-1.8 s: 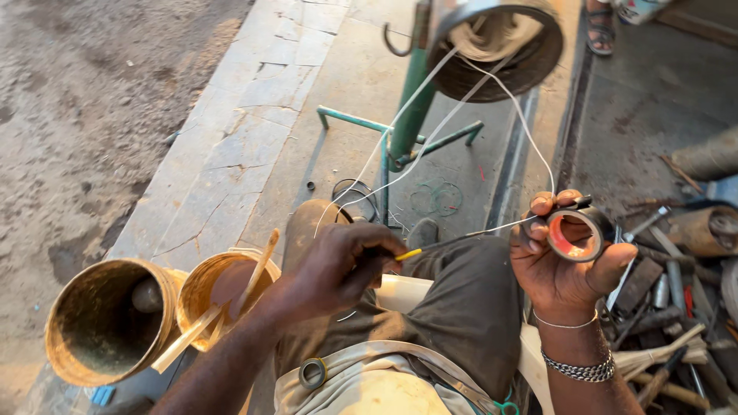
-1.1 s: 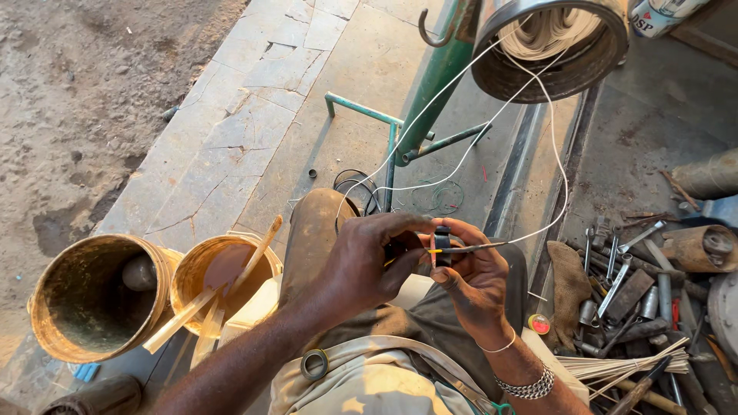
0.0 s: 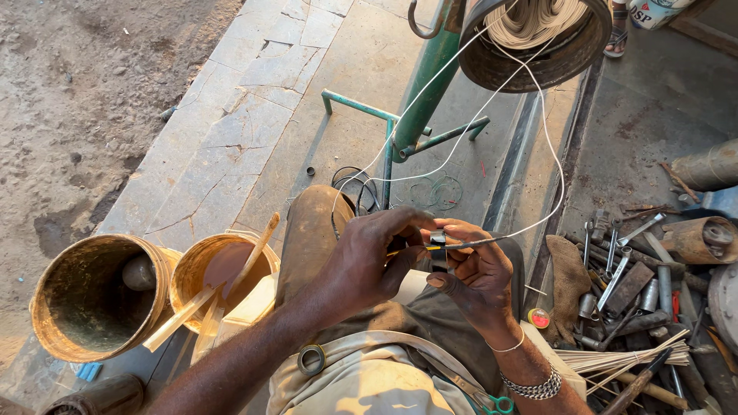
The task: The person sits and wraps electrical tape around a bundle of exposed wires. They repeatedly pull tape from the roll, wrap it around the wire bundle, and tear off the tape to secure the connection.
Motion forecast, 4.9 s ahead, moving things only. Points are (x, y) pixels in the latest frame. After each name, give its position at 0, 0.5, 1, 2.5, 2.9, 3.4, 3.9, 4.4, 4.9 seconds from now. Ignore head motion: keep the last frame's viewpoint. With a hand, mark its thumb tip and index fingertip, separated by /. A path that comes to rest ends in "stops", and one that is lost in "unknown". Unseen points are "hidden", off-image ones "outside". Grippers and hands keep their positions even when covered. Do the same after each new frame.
black electrical tape roll with red core: (438, 255) (438, 255) (437, 257) (421, 271) (437, 272) (422, 223) (430, 279) (459, 220) (416, 265)
white wire spliced to yellow cable lead: (464, 246) (464, 245) (463, 245) (444, 249) (450, 248) (449, 247) (440, 250) (443, 235) (433, 243)
left hand: (421, 249)/(435, 225) (415, 258)/(429, 249) (429, 248)/(430, 239) (405, 251)/(416, 246) (427, 253)/(431, 250) (415, 272)/(430, 252) (406, 252)/(421, 246) (423, 254)/(423, 242) (399, 252)/(411, 240)
right hand: (430, 281)/(447, 232) (430, 285)/(446, 234) (427, 284)/(445, 238) (436, 257)/(435, 244) (434, 272)/(439, 282) (424, 216)/(420, 215) (441, 250)/(437, 241) (454, 244)/(479, 201) (429, 260)/(421, 225)

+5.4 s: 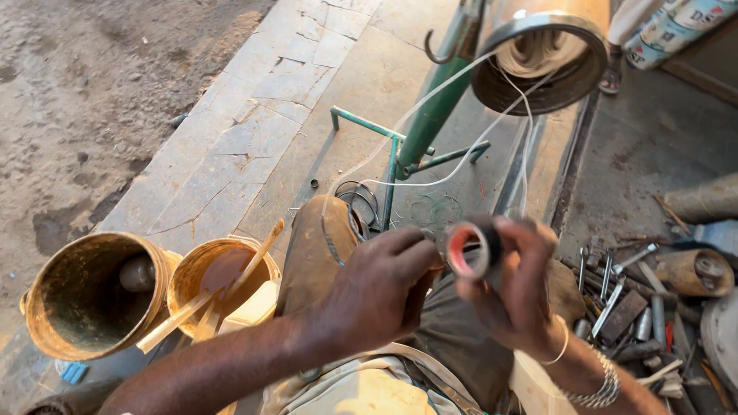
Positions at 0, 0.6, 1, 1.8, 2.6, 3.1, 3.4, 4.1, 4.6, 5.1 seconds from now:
black electrical tape roll with red core: (473, 249) (429, 290) (455, 296) (431, 282) (434, 239) (469, 254) (441, 219) (442, 273) (430, 212) (449, 283)
left hand: (426, 280)/(430, 268) (408, 266)/(419, 262) (429, 262)/(432, 258) (409, 261)/(421, 256) (408, 265)/(422, 248) (420, 251)/(422, 245) (419, 276)/(427, 260) (430, 258)/(438, 254) (418, 272)/(436, 246) (432, 260)/(435, 251)
right hand: (457, 285)/(495, 226) (440, 268)/(441, 255) (445, 288)/(462, 276) (433, 308)/(453, 285) (442, 240)/(436, 217) (447, 290)/(473, 232) (445, 224)/(445, 198) (444, 274)/(453, 279) (435, 224)/(441, 198) (441, 287)/(444, 295)

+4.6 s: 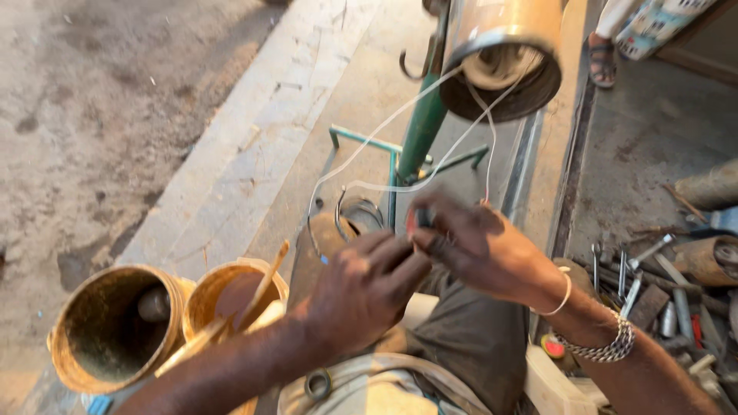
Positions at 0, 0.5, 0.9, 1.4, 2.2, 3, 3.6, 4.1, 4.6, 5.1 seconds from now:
black electrical tape roll with red core: (420, 221) (441, 289) (435, 219) (441, 283) (449, 254) (447, 219) (491, 259) (452, 243) (479, 272) (447, 244)
white wire spliced to yellow cable lead: (436, 255) (439, 254) (440, 252) (441, 252) (445, 230) (455, 245) (458, 258) (449, 233) (462, 245) (451, 237)
left hand: (411, 282)/(425, 255) (424, 268)/(427, 260) (422, 279)/(422, 261) (430, 265)/(439, 253) (430, 251)/(430, 239) (428, 267)/(444, 246) (432, 266)/(437, 259) (419, 242)/(426, 234) (441, 253)/(441, 251) (433, 254)/(442, 239)
right hand: (426, 233)/(430, 207) (436, 294)/(436, 302) (435, 229)/(439, 199) (442, 318)/(453, 290) (458, 217)/(445, 193) (438, 225)/(447, 212) (455, 291)/(493, 229) (454, 232)/(451, 220) (453, 279)/(493, 270) (443, 220)/(453, 199)

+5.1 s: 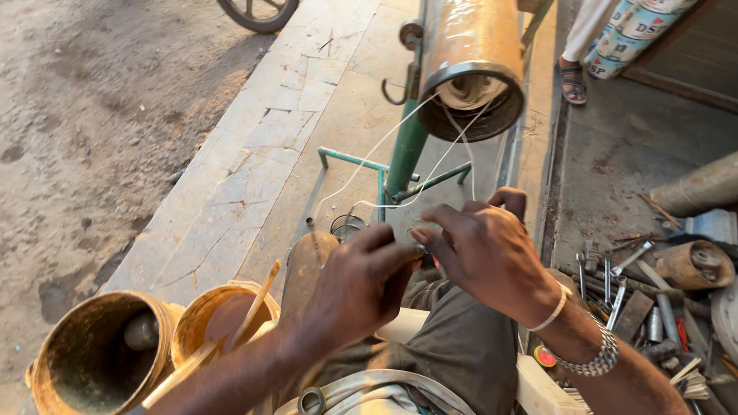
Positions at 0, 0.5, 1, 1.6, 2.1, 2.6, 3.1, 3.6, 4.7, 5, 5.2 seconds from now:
black electrical tape roll with red core: (426, 255) (463, 285) (465, 289) outside hidden hidden hidden hidden (515, 257) (456, 298) (450, 301)
white wire spliced to yellow cable lead: (428, 248) (447, 273) (447, 270) (397, 224) (443, 275) (437, 281) (439, 277) (440, 270) (457, 267) (463, 254) (463, 258)
left hand: (410, 265)/(418, 250) (435, 285)/(436, 282) (442, 279)/(443, 268) (392, 218)/(392, 221) (421, 284)/(426, 283) (422, 283)/(429, 294) (433, 284)/(427, 280) (434, 282)/(427, 276) (409, 283)/(418, 268) (423, 302)/(439, 287) (437, 294)/(439, 283)
right hand: (420, 232)/(429, 212) (449, 296)/(440, 267) (451, 302)/(443, 267) (459, 341)/(447, 320) (460, 249)/(458, 258) (441, 287)/(435, 278) (458, 280)/(439, 271) (468, 257)/(443, 262) (554, 236)/(516, 239) (447, 324)/(463, 274) (442, 325)/(465, 271)

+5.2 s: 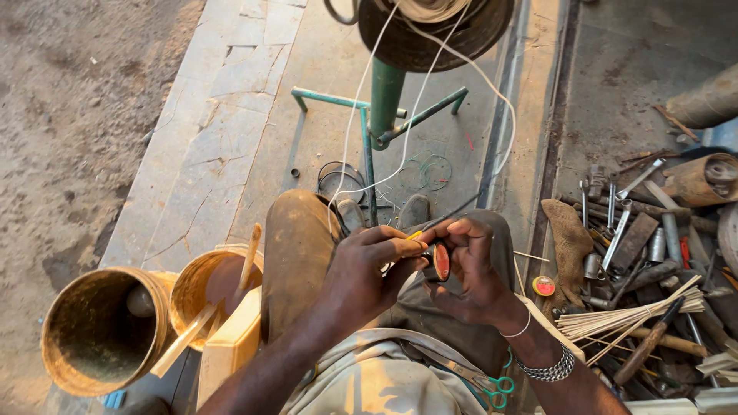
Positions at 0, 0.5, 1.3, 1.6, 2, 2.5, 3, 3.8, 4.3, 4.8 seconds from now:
black electrical tape roll with red core: (437, 262) (432, 268) (435, 277) (504, 246) (428, 244) (432, 252) (438, 258) (440, 255) (435, 256) (416, 228)
white wire spliced to yellow cable lead: (447, 216) (445, 214) (446, 218) (449, 235) (452, 230) (459, 236) (461, 233) (463, 227) (453, 221) (439, 231)
left hand: (420, 259)/(421, 247) (414, 263)/(414, 247) (409, 258)/(414, 251) (401, 256)/(412, 246) (405, 247)/(410, 231) (406, 249)/(416, 229) (416, 252)/(432, 231) (419, 256)/(416, 244) (418, 237)/(415, 228) (416, 255)/(410, 244)
right hand: (430, 286)/(451, 228) (421, 295)/(431, 238) (440, 307)/(427, 250) (537, 273)/(494, 215) (431, 268)/(432, 215) (429, 277)/(431, 225) (436, 285)/(437, 230) (445, 285)/(444, 236) (428, 275)/(479, 261) (418, 210)/(426, 210)

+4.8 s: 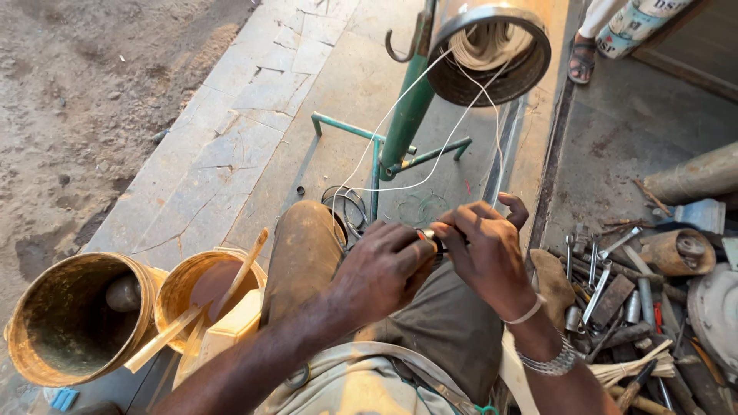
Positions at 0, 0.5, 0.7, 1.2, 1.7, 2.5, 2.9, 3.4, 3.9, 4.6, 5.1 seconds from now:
black electrical tape roll with red core: (432, 241) (439, 286) (445, 283) (448, 280) (451, 276) (433, 269) (449, 279) (420, 238) (438, 284) (423, 241) (466, 281)
white wire spliced to yellow cable lead: (453, 246) (452, 258) (454, 248) (446, 237) (454, 246) (440, 246) (452, 249) (439, 252) (443, 261) (432, 249) (443, 260)
left hand: (430, 264)/(427, 253) (420, 258)/(430, 254) (427, 258)/(432, 257) (422, 264)/(431, 248) (423, 250)/(434, 250) (417, 257)/(419, 251) (425, 253)/(432, 251) (424, 277)/(426, 257) (423, 259)/(431, 259) (410, 263)/(413, 250) (420, 268)/(426, 263)
right hand: (436, 225)/(443, 227) (448, 264)/(453, 253) (443, 265)/(455, 273) (432, 225)/(441, 230) (453, 265)/(471, 254) (438, 237)/(444, 237) (438, 277)/(457, 285) (425, 226)/(425, 223) (435, 278)/(446, 289) (428, 235)/(419, 221) (439, 289)/(467, 249)

